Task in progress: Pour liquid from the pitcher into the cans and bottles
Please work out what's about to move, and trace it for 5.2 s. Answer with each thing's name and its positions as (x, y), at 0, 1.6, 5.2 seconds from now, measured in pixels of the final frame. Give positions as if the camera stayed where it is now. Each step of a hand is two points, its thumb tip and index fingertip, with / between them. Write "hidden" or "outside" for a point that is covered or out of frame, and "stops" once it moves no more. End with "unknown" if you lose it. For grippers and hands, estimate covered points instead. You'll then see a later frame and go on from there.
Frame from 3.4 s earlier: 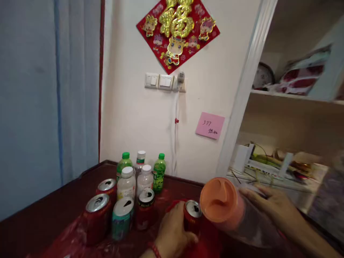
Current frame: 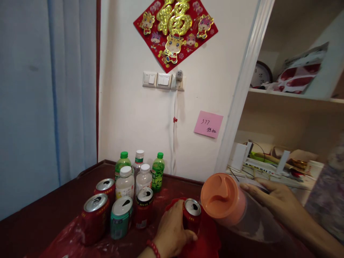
red drink can: (192, 216) (192, 216) (189, 205)
left hand: (196, 243)/(190, 206) (194, 240)/(191, 205) (195, 212)/(187, 193)

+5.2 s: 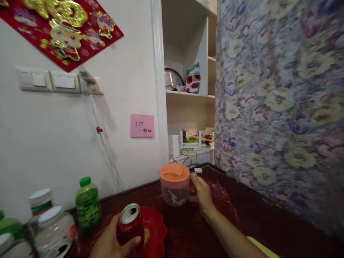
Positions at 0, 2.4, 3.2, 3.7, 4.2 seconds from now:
clear pitcher with orange lid: (175, 186) (145, 220) (145, 220) (145, 220) (174, 189)
red drink can: (131, 226) hidden hidden hidden (213, 190)
red drink can: outside outside outside outside (127, 235)

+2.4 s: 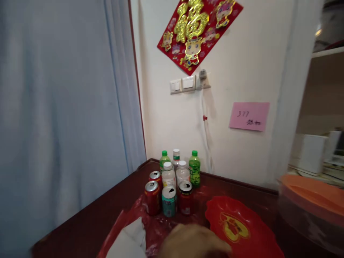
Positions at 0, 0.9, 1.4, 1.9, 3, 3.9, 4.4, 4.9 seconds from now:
clear pitcher with orange lid: (314, 214) (314, 214) (314, 214) (330, 206) (309, 188) (300, 201) (296, 207) (298, 211)
red drink can: (153, 198) (152, 198) (188, 191) (220, 203) (226, 210) (232, 214) (234, 216) (236, 217)

